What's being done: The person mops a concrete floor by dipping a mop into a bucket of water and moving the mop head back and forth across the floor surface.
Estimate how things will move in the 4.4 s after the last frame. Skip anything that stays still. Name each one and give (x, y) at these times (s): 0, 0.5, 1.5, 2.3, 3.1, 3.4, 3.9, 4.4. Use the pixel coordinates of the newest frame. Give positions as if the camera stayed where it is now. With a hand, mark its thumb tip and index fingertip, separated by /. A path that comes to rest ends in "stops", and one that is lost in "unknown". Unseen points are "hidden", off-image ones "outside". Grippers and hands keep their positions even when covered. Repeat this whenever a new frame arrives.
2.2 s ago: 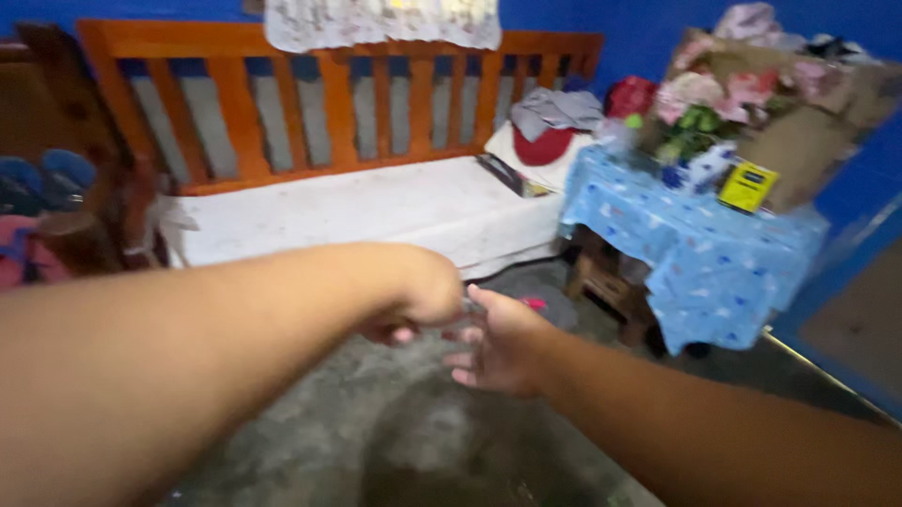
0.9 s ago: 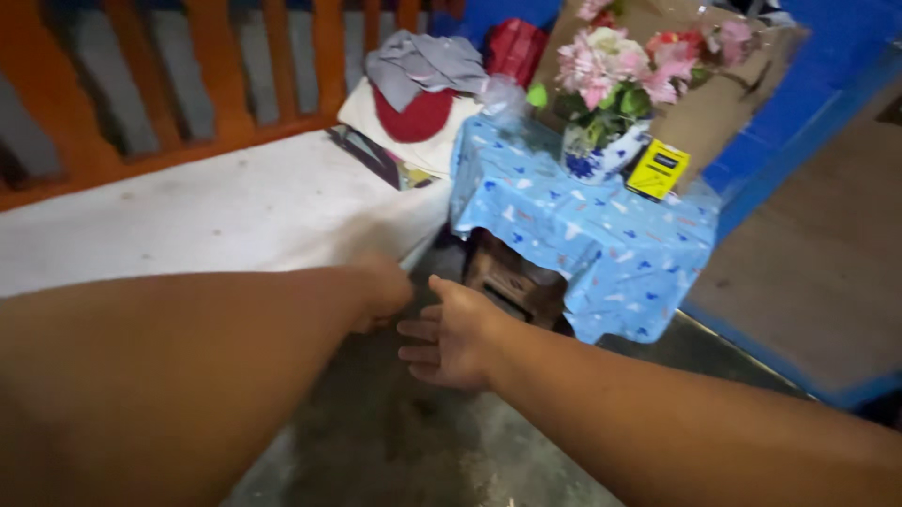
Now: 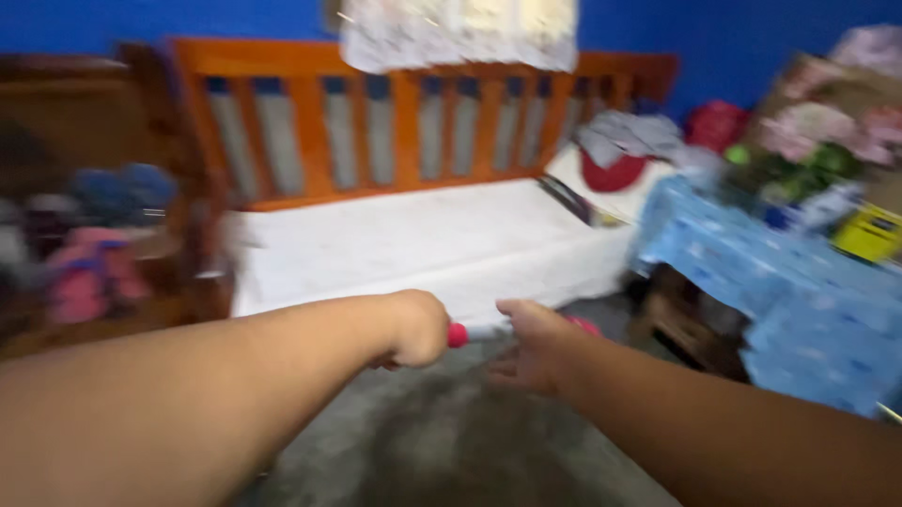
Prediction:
mop with red grip and gray pole: (486, 331) (494, 411) (631, 438) outside outside outside outside hidden
left hand: (407, 351)/(401, 361) (449, 456)/(460, 439) (580, 474)/(561, 474) unknown
right hand: (501, 304)/(510, 336) (499, 366)/(493, 391) (690, 484)/(664, 496) outside outside outside outside unknown

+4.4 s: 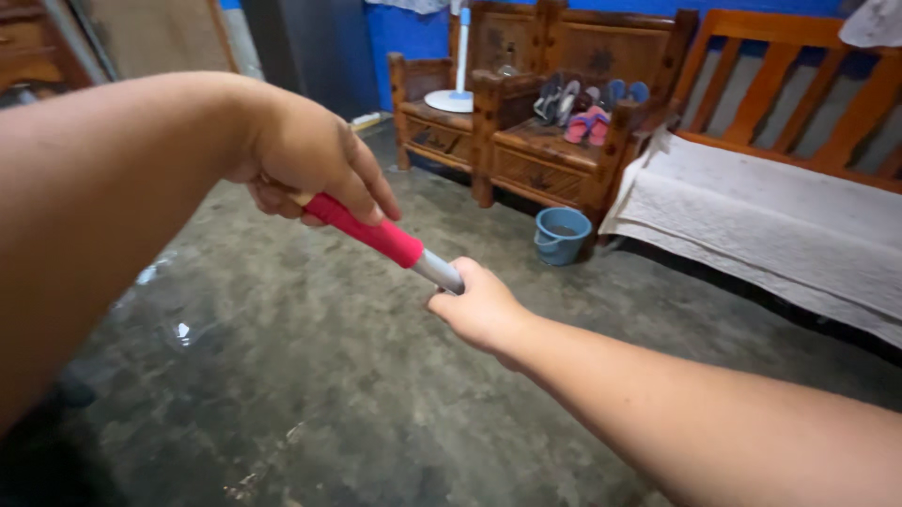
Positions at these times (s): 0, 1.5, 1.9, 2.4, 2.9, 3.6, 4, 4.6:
mop with red grip and gray pole: (438, 270) (629, 265) (486, 241) (675, 290) (672, 268) (554, 252) (506, 249) (754, 277)
left hand: (373, 221)/(389, 221) (600, 244)/(575, 246) (427, 204)/(413, 206) (604, 289)/(592, 286) (621, 285)/(606, 286) (540, 260)/(513, 242) (502, 258)/(468, 245) (706, 311)/(689, 318)
right hand: (429, 300)/(442, 286) (574, 313)/(640, 246) (442, 314)/(500, 226) (576, 335)/(621, 268) (709, 366)/(750, 318) (529, 257)/(534, 213) (477, 263)/(497, 249) (678, 309)/(677, 305)

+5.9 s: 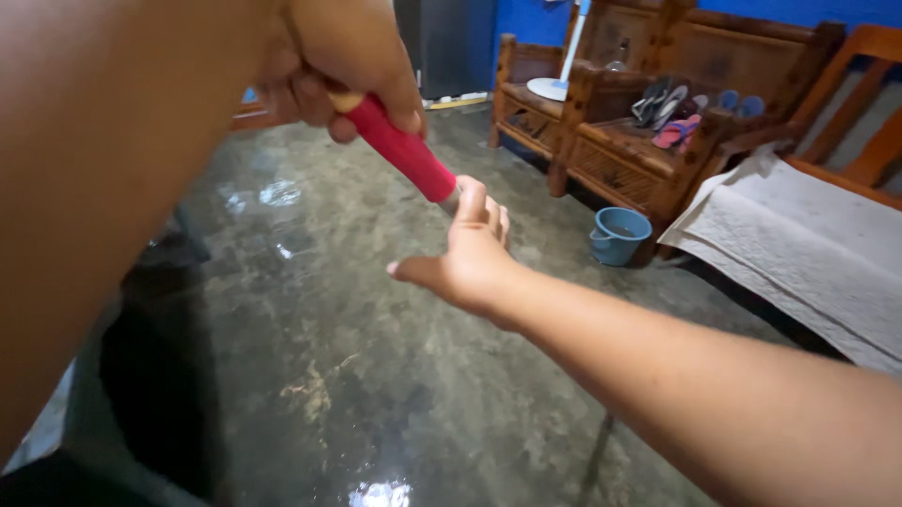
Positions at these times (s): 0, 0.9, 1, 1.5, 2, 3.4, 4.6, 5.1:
mop with red grip and gray pole: (447, 201) (654, 267) (659, 274) (599, 277) (457, 215) (639, 242) (575, 245) (646, 226)
left hand: (394, 135)/(364, 134) (621, 271)/(599, 277) (621, 279)/(593, 285) (567, 250)/(557, 253) (414, 147)/(421, 170) (595, 262)/(577, 265) (537, 234)/(504, 212) (609, 230)/(578, 235)
right hand: (393, 273)/(455, 181) (637, 350)/(687, 287) (654, 355)/(701, 296) (596, 254)/(575, 291) (454, 199)/(433, 213) (697, 269)/(654, 302) (591, 249)/(539, 282) (678, 288)/(663, 305)

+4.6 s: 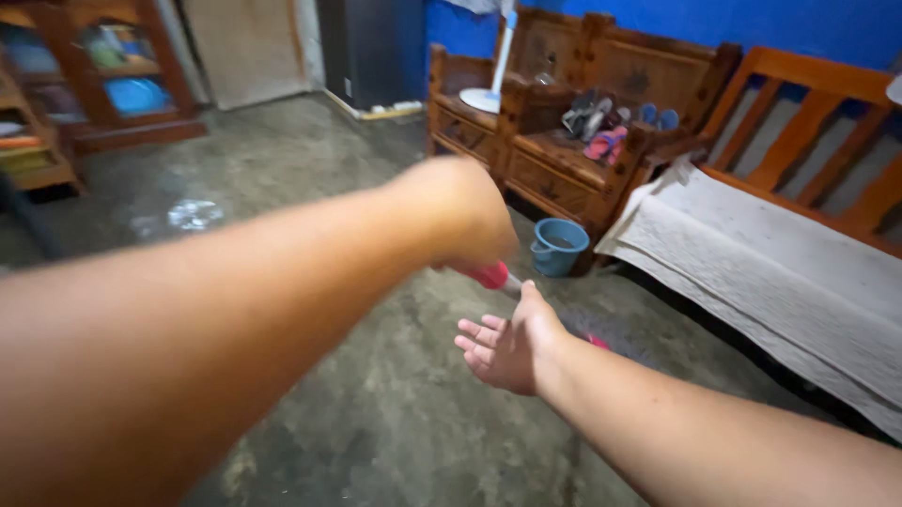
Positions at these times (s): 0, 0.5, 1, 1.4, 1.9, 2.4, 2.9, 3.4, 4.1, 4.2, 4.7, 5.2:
mop with red grip and gray pole: (510, 284) (577, 249) (565, 245) (407, 147) (526, 222) (594, 265) (575, 253) (544, 235) (621, 255) (626, 262) (513, 216) (460, 149)
left hand: (470, 286)/(435, 264) (543, 255)/(515, 262) (516, 264)/(507, 260) (365, 132)/(395, 121) (486, 212)/(495, 200) (559, 275)/(562, 272) (499, 239)/(498, 224) (516, 201)/(503, 187) (584, 260)/(582, 256) (587, 271)/(586, 266) (483, 215)/(476, 199) (415, 124)/(446, 133)
right hand: (527, 282)/(480, 317) (611, 309)/(599, 325) (552, 301)/(576, 300) (380, 156)/(396, 140) (478, 215)/(491, 194) (588, 306)/(644, 260) (529, 265)/(563, 222) (519, 244)/(540, 213) (656, 366)/(719, 334) (653, 367)/(712, 335) (475, 226)/(494, 187) (447, 180)/(470, 135)

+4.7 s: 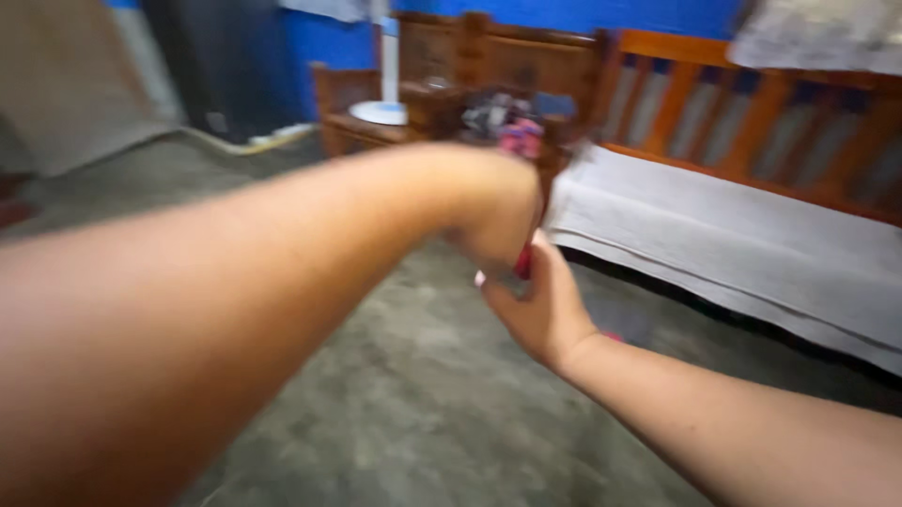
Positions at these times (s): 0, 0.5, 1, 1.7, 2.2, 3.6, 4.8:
mop with red grip and gray pole: (524, 262) (450, 207) (617, 255) (573, 268) (455, 232) (559, 285) (708, 295)
left hand: (501, 272)/(483, 255) (405, 197)/(433, 195) (572, 248)/(564, 249) (506, 275)/(502, 277) (376, 209)/(390, 197) (488, 292)/(478, 269) (640, 305)/(632, 302)
right hand: (483, 281)/(490, 235) (437, 239)/(450, 188) (629, 300)/(651, 241) (559, 312)/(578, 260) (433, 260)/(443, 212) (575, 244)/(545, 255) (742, 339)/(751, 323)

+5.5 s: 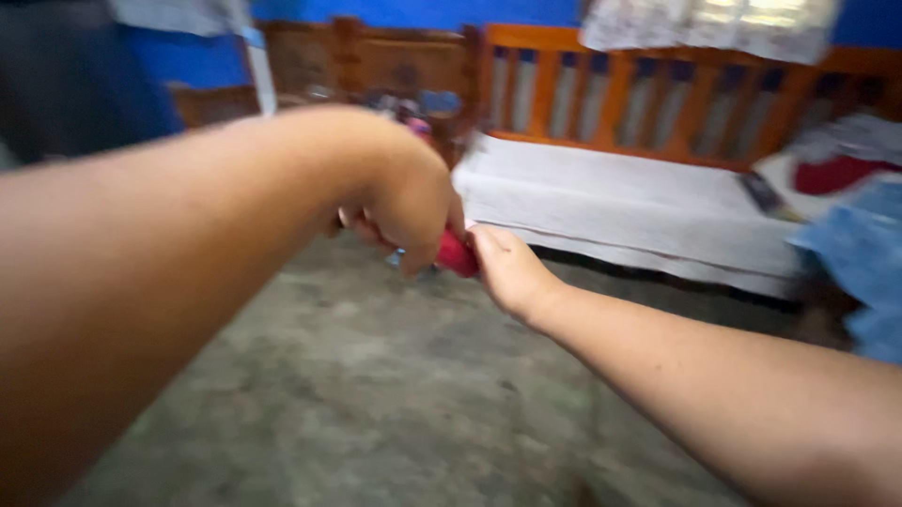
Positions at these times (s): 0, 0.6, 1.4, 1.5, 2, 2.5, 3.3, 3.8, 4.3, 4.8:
mop with red grip and gray pole: (461, 256) (476, 243) (613, 268) (611, 273) (462, 239) (592, 247) (625, 272) (485, 234) (598, 236) (680, 271)
left hand: (397, 269)/(450, 252) (447, 257)/(440, 237) (566, 295)/(552, 295) (564, 293)/(549, 291) (395, 228)/(443, 216) (547, 241)/(540, 236) (579, 291)/(577, 290) (424, 225)/(448, 217) (565, 244)/(562, 245) (624, 291)/(613, 291)
right hand: (472, 225)/(446, 251) (490, 241)/(478, 245) (635, 294)/(631, 291) (615, 271)/(601, 272) (472, 210)/(452, 251) (592, 264)/(585, 256) (638, 273)/(623, 267) (509, 198)/(489, 224) (592, 245)/(592, 231) (726, 338)/(745, 301)

